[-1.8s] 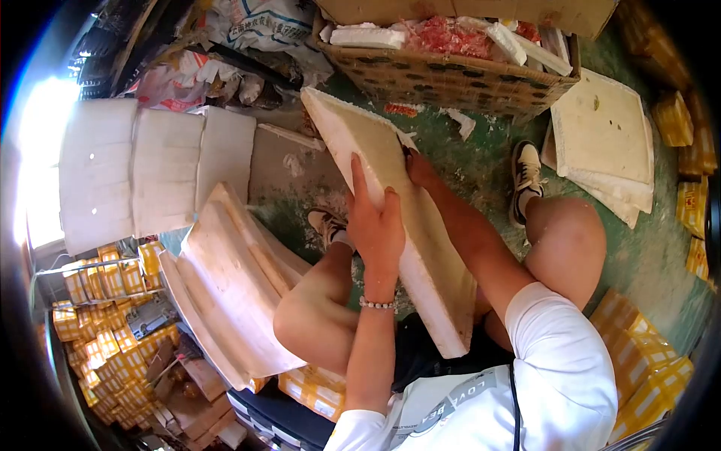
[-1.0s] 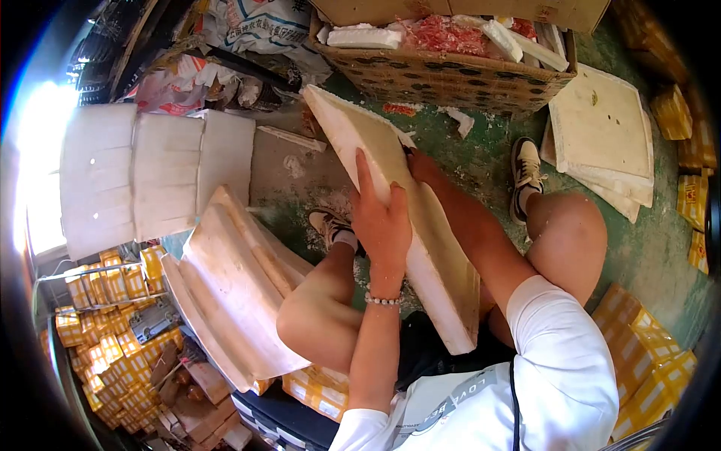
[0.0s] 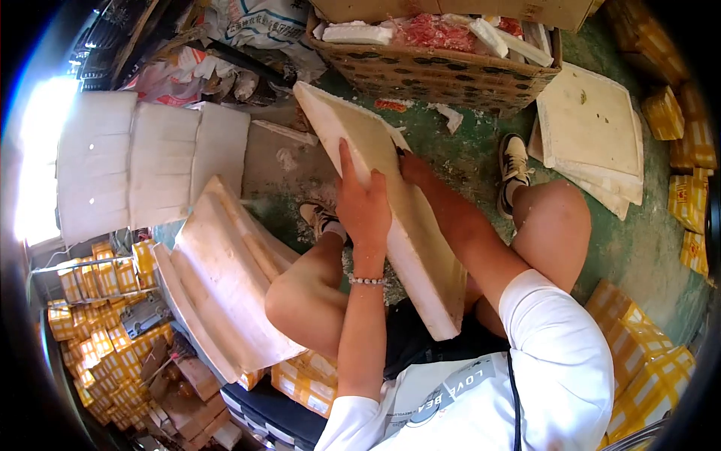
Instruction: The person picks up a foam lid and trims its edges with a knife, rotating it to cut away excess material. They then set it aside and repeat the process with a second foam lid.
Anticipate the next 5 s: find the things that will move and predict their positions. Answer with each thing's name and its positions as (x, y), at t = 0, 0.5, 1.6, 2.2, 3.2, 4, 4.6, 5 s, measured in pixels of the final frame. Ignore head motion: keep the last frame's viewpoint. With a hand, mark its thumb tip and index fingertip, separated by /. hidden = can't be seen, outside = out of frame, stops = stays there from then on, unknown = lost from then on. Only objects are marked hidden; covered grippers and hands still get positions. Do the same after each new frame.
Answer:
white foam lid: (397, 201) (394, 198) (405, 195) (406, 197) (406, 204) (410, 205) (401, 207) (400, 206)
small dark knife: (400, 153) (400, 151) (404, 158) (407, 163) (409, 166) (416, 175) stops
left hand: (379, 171)/(343, 138) (377, 170)/(341, 137) (388, 161)/(353, 129) (389, 162)/(354, 130) (391, 163)/(356, 131) (391, 159)/(358, 127) (379, 170)/(346, 138) (375, 169)/(342, 138)
right hand: (399, 159)/(399, 152) (402, 157)/(399, 146) (403, 162)/(404, 160) (407, 171)/(407, 168) (407, 171)/(408, 166) (416, 177)/(417, 174) (414, 182)/(418, 179) (416, 185)/(420, 182)

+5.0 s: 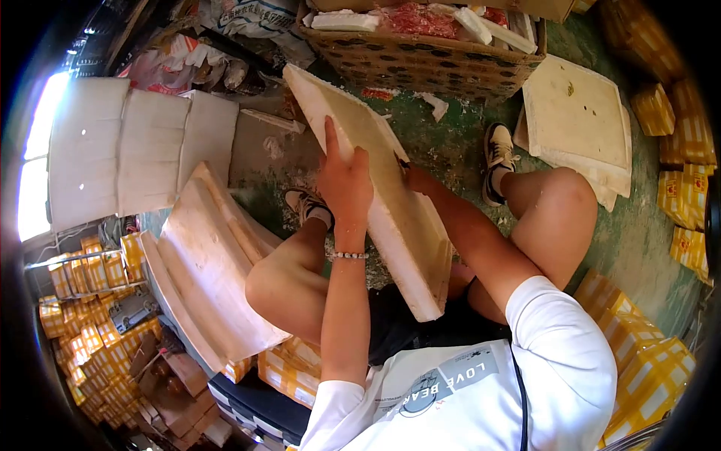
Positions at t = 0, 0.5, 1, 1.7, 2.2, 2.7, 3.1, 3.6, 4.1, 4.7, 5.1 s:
small dark knife: (403, 165) (407, 170) (407, 173) (410, 178) (411, 180) (413, 184) (416, 189) (417, 191) (417, 191) (419, 195) (421, 197)
left hand: (357, 147)/(325, 117) (365, 143)/(333, 114) (372, 139)/(340, 108) (369, 141)/(337, 110) (369, 141)/(338, 112) (368, 137)/(336, 108) (369, 143)/(336, 115) (373, 140)/(340, 111) (378, 138)/(347, 108) (372, 141)/(340, 113) (369, 145)/(337, 117)
right hand: (400, 172)/(405, 169) (404, 169)/(403, 161) (403, 176)/(403, 170) (407, 180)/(408, 176) (408, 182)/(410, 181) (410, 185)/(412, 187) (413, 189)/(412, 183) (415, 192)/(417, 198) (418, 194)/(419, 191) (419, 196)/(420, 197) (421, 200)/(419, 190)

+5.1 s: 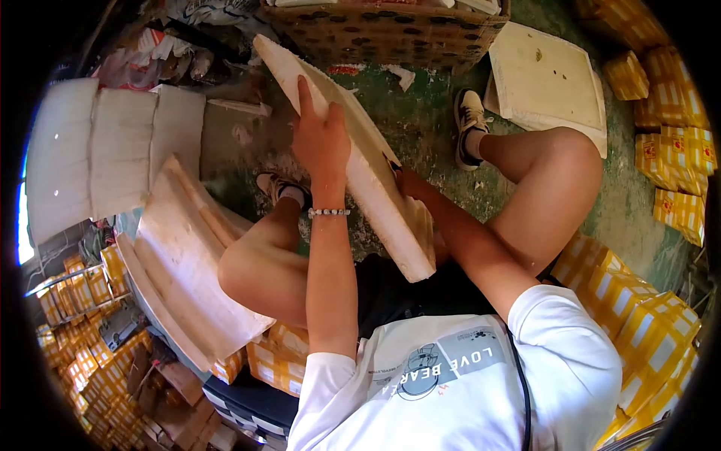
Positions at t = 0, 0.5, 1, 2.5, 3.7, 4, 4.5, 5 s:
white foam lid: (358, 154) (359, 154) (359, 155) (367, 153) (363, 155) (364, 158) (373, 150) (351, 144)
small dark knife: (394, 167) (397, 171) (399, 175) (401, 177) (402, 184) (403, 185) (407, 188) (394, 178)
left hand: (336, 104)/(303, 82) (335, 101)/(302, 79) (335, 100)/(303, 79) (348, 92)/(313, 68) (337, 97)/(304, 75) (334, 100)/(302, 75) (355, 88)/(318, 64) (370, 140)/(333, 98)
right hand: (394, 169)/(391, 160) (395, 178)/(397, 179) (400, 177)/(399, 176) (402, 180)/(405, 188) (402, 187)/(405, 195) (402, 190)/(407, 201) (406, 191)/(412, 201) (394, 180)/(400, 190)

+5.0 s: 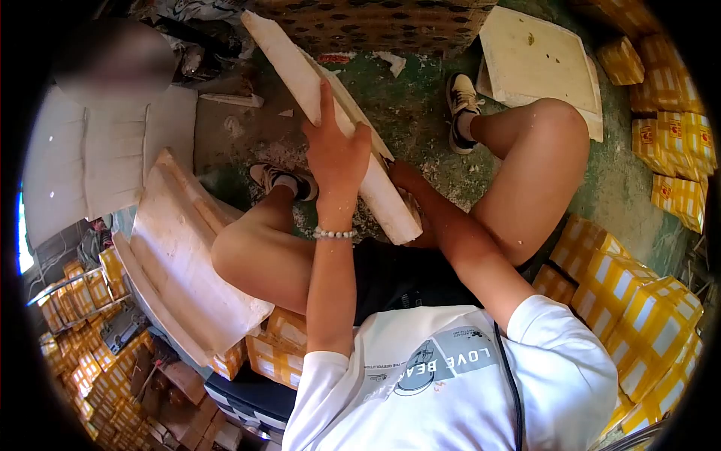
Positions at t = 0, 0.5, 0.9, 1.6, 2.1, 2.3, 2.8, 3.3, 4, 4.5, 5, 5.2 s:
white foam lid: (340, 124) (336, 125) (344, 121) (343, 123) (342, 124) (345, 123) (345, 124) (348, 125) (349, 125) (350, 129) (351, 134) (331, 139)
small dark knife: (388, 163) (392, 168) (392, 169) (395, 171) (397, 178) (399, 175) (399, 179) (401, 179) (404, 184) (410, 186) (408, 185) (398, 183)
left hand: (359, 120)/(321, 80) (346, 125)/(314, 83) (353, 122)/(325, 78) (352, 125)/(325, 80) (350, 126)/(324, 83) (351, 122)/(326, 79) (356, 121)/(330, 77) (357, 120)/(331, 77) (357, 122)/(332, 78) (358, 120)/(336, 74) (353, 126)/(328, 84) (327, 138)/(291, 101)
right hand: (388, 165)/(394, 175) (395, 182)/(397, 181) (393, 179)/(398, 180) (396, 193)/(401, 190) (401, 192)/(405, 190) (403, 191)/(404, 191) (403, 197)/(407, 196) (403, 195)/(409, 196) (410, 196)/(412, 197) (407, 187)/(421, 198) (417, 193)/(416, 194) (410, 194)/(408, 190)

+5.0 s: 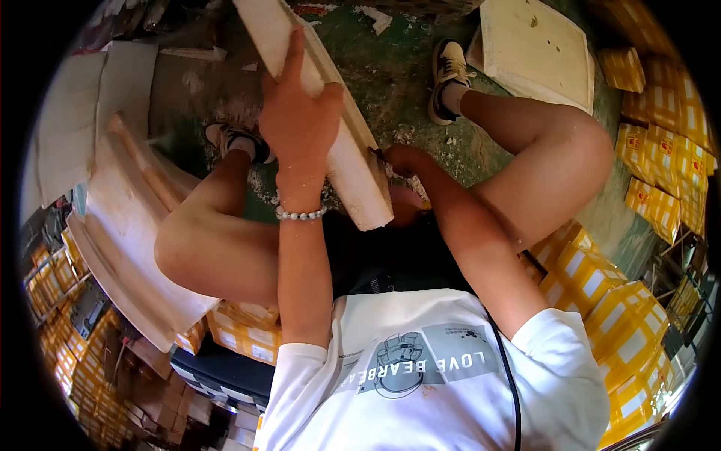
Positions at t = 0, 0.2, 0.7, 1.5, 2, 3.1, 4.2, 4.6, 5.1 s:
white foam lid: (321, 97) (296, 102) (271, 103) (266, 105) (278, 92) (246, 110) (249, 108) (249, 107) (221, 105)
small dark knife: (379, 153) (368, 150) (355, 137) (364, 133) (373, 139) (379, 157) (373, 153) (372, 153) (349, 132)
left hand: (326, 87)/(300, 33) (291, 100)/(250, 53) (304, 147)/(240, 100) (294, 125)/(240, 74) (310, 117)/(260, 58) (267, 141)/(210, 110) (278, 127)/(216, 89) (278, 125)/(217, 86) (233, 109)/(184, 93)
right hand: (387, 162)/(387, 163) (380, 163)/(378, 158) (352, 141)/(359, 148) (363, 129)/(372, 129) (371, 135)/(381, 140) (382, 161)/(383, 152) (376, 155)/(375, 150) (373, 157)/(373, 146) (351, 136)/(350, 126)

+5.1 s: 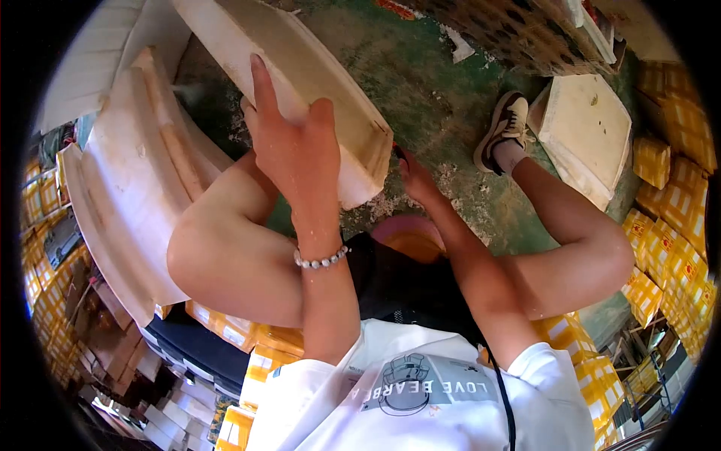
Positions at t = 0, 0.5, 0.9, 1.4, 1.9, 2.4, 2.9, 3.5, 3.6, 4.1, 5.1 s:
white foam lid: (306, 96) (312, 76) (310, 76) (316, 67) (318, 60) (321, 60) (320, 62) (323, 56) (325, 55) (314, 52) (71, 371)
small dark knife: (398, 152) (397, 154) (399, 155) (396, 159) (388, 153) (388, 153) (388, 157) (388, 156) (389, 155) (396, 160) (524, 53)
left hand: (321, 107)/(261, 60) (337, 89)/(282, 36) (325, 97)/(273, 39) (325, 85)/(277, 25) (327, 78)/(284, 13) (332, 75)/(289, 11) (332, 74)/(287, 13) (338, 67)/(290, 11) (339, 66)/(291, 11) (334, 62)/(286, 11) outside/(120, 445)
right hand: (400, 158)/(400, 146) (398, 159)/(397, 146) (400, 157)/(398, 149) (397, 164)/(397, 160) (388, 155)/(391, 147) (384, 152)/(390, 147) (387, 159)/(394, 158) (388, 160)/(393, 164) (389, 160)/(393, 165) (393, 164)/(396, 174) (467, 97)/(458, 18)

